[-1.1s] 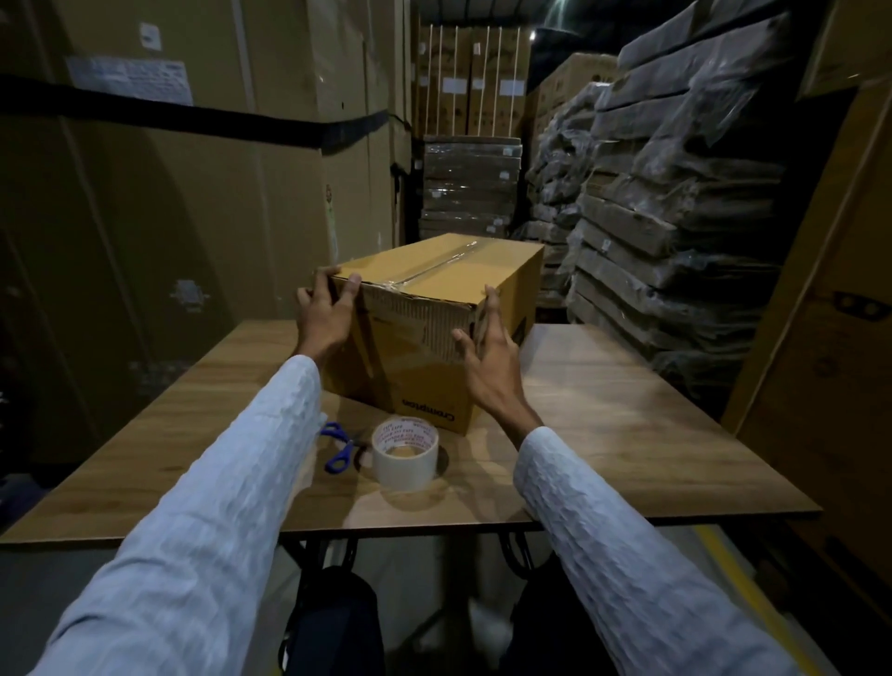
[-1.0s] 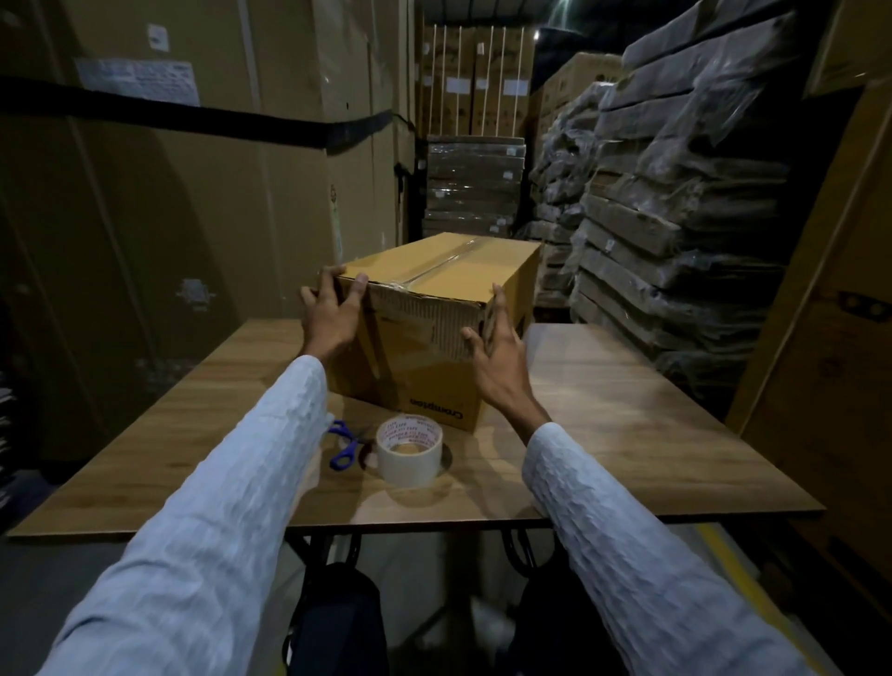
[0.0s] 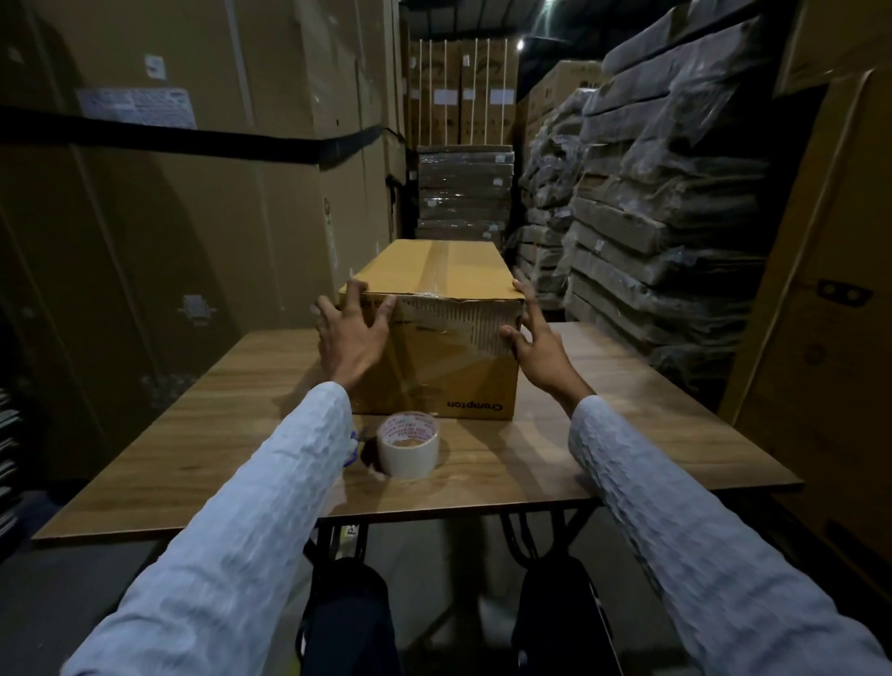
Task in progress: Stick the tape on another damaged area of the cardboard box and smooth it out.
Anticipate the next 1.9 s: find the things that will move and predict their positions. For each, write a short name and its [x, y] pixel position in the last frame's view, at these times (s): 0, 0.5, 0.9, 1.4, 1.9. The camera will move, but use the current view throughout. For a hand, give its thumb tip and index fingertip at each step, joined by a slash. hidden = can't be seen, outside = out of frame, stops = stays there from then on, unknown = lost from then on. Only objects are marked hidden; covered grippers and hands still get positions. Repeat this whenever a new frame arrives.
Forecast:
right hand: [504, 324]/[521, 276] [480, 321]/[495, 291] stops

